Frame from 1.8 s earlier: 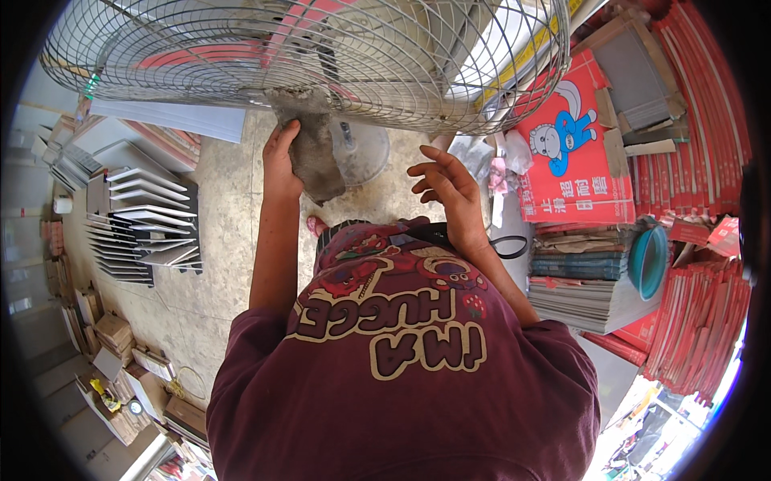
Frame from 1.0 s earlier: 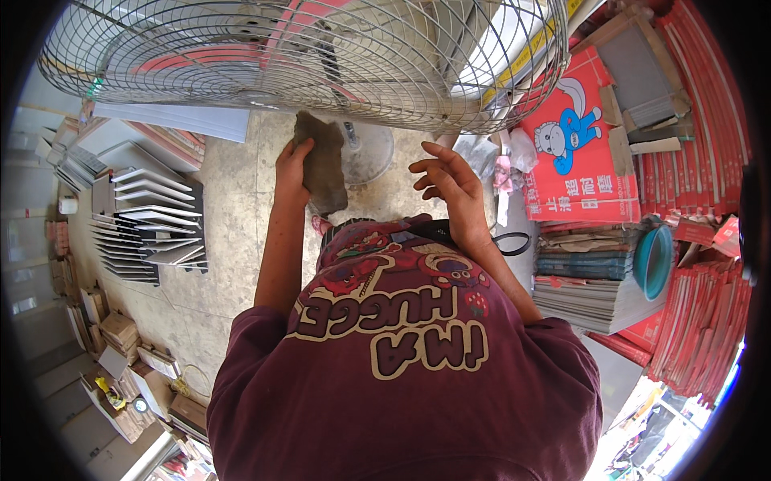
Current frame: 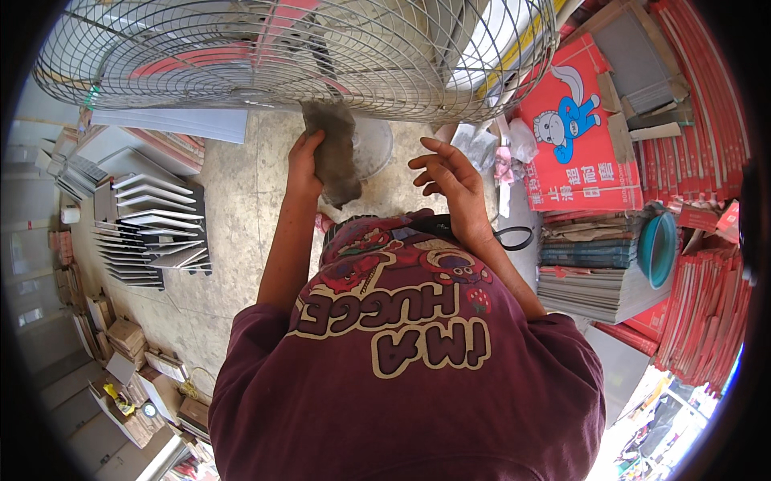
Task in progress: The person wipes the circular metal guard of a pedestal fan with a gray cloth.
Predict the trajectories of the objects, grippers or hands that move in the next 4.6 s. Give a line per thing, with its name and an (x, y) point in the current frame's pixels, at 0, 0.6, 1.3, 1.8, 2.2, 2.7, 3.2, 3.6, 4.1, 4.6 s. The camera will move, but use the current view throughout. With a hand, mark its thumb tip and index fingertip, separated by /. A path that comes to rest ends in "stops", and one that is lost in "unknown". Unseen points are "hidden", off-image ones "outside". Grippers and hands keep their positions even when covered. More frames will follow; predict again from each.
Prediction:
gray cloth: (335, 152) (343, 138) (344, 133) (363, 155) (366, 144) (380, 147) (388, 157) (393, 153) (404, 152) (408, 157)
left hand: (320, 134)/(327, 123) (331, 120)/(334, 103) (328, 126)/(331, 110) (354, 134)/(363, 135) (357, 129)/(362, 119) (371, 131)/(376, 124) (381, 142)/(386, 138) (385, 135)/(391, 127) (394, 136)/(401, 129) (401, 145)/(406, 133)

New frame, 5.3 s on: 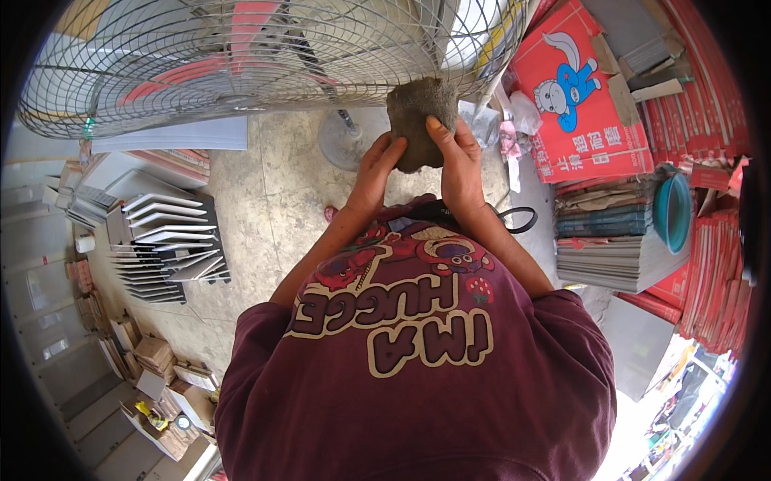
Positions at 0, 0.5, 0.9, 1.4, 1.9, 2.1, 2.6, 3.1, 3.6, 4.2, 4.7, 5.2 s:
gray cloth: (420, 124) (431, 144) (435, 146) (444, 131) (451, 139) (452, 145) (470, 127) (515, 100) (480, 133) (497, 114) (523, 71) (513, 107)
left hand: (399, 139)/(411, 131) (418, 153)/(425, 158) (423, 156)/(427, 159) (431, 163)/(433, 152) (442, 173)/(443, 158) (442, 174)/(445, 158) (445, 174)/(446, 149) (437, 173)/(442, 150) (428, 174)/(433, 152) stops
right hand: (435, 120)/(427, 109) (449, 129)/(440, 128) (452, 132)/(445, 130) (463, 121)/(458, 107) (470, 128)/(461, 121) (467, 135)/(459, 130) (489, 118)/(482, 107) (545, 95)/(537, 76) (488, 113)/(482, 111) (514, 97)/(505, 92) (564, 62)/(552, 38) (524, 85)/(517, 76)

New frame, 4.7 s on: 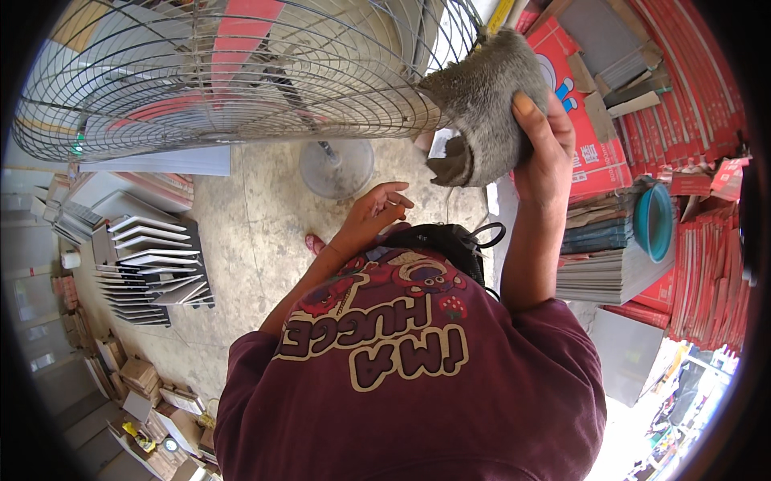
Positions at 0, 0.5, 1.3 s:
gray cloth: (484, 111) (481, 140) (489, 141)
right hand: (524, 99)/(514, 75) (491, 118)/(486, 109) (503, 121)/(500, 110)

